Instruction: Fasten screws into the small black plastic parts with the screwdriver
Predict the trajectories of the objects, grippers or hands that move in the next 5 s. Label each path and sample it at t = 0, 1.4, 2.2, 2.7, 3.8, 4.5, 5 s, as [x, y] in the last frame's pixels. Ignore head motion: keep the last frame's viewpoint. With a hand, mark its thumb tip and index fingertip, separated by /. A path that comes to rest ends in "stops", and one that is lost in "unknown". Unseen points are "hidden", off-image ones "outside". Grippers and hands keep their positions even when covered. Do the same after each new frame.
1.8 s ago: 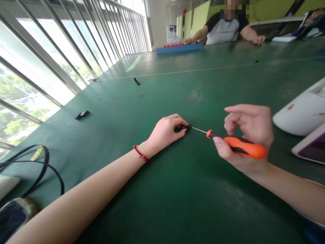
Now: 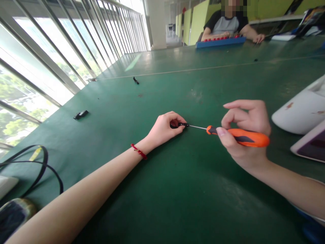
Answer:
orange and black screwdriver: [235, 135] [231, 135] [228, 130] [231, 137] [229, 122] [230, 131] [229, 125]
right hand: [214, 128]/[221, 117] [216, 131]/[230, 111] [219, 134]/[230, 108] [215, 132]/[222, 116] [220, 133]/[231, 112] [216, 131]/[221, 121] [216, 133]/[227, 113]

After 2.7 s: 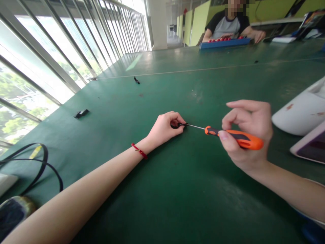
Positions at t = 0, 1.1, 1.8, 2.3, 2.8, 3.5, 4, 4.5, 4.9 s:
orange and black screwdriver: [231, 137] [230, 123] [230, 132] [230, 125] [231, 136] [232, 135] [228, 138] [230, 134] [229, 135]
right hand: [215, 132]/[222, 116] [220, 133]/[231, 112] [217, 132]/[222, 121] [217, 133]/[227, 113] [217, 130]/[220, 121] [216, 132]/[226, 112] [214, 134]/[218, 122] [215, 132]/[218, 122] [215, 132]/[218, 125]

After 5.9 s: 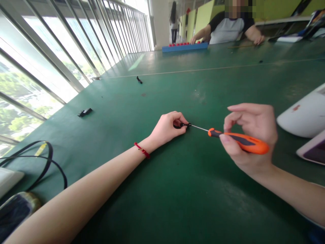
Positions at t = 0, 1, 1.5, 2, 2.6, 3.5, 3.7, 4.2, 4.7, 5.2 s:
orange and black screwdriver: [236, 140] [237, 134] [234, 127] [234, 123] [236, 137] [234, 127] [237, 136] [237, 136] [234, 130] [235, 131]
right hand: [216, 136]/[226, 115] [217, 128]/[220, 123] [214, 134]/[235, 112] [215, 136]/[241, 105] [213, 133]/[219, 122] [217, 131]/[226, 118] [216, 129]/[222, 121] [216, 132]/[220, 123] [219, 134]/[225, 120] [217, 133]/[228, 112]

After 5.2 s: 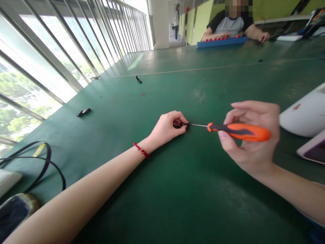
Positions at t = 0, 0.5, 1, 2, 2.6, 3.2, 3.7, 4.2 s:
orange and black screwdriver: [236, 131] [238, 137] [217, 129] [206, 134] [212, 133] [215, 128] [211, 131] [211, 133]
small black plastic housing: [182, 125] [182, 124] [182, 124] [184, 124] [188, 129] [186, 127] [140, 123] [98, 124]
left hand: [184, 128]/[186, 126] [184, 127]/[187, 126] [184, 126]/[185, 122] [186, 123]/[187, 123] [197, 133]/[196, 132] [187, 129]/[186, 129] [143, 126]/[141, 127] [100, 127]/[95, 127]
right hand: [217, 133]/[228, 112] [215, 131]/[217, 131] [207, 132]/[205, 128] [202, 138]/[197, 134] [200, 135]/[200, 132] [206, 132]/[202, 128] [206, 135]/[200, 131] [206, 137]/[199, 133]

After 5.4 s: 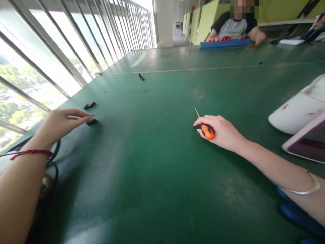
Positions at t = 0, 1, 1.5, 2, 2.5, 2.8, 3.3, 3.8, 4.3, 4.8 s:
thin black plastic strip: [91, 116] [185, 129] [192, 128] stops
tiny silver screw: hidden [111, 113] [111, 113] [111, 113] [111, 113] [111, 113] [112, 113] [113, 115] [116, 114] [115, 117]
left hand: [91, 118]/[87, 117] [185, 130]/[185, 130] [180, 120]/[176, 119] unknown
right hand: [200, 131]/[196, 128] [194, 133]/[192, 127] [194, 132]/[192, 130] stops

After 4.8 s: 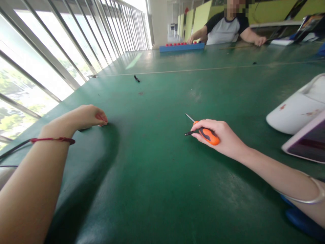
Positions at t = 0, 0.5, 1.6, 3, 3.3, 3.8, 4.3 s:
thin black plastic strip: [191, 133] [190, 132] [194, 134] [196, 133] [194, 132] [189, 133] [119, 117]
left hand: [103, 124]/[105, 123] [120, 117]/[121, 117] [189, 137]/[189, 134] [190, 138]/[192, 136] [188, 136]/[191, 131] [187, 136]/[186, 134] [124, 120]/[119, 119]

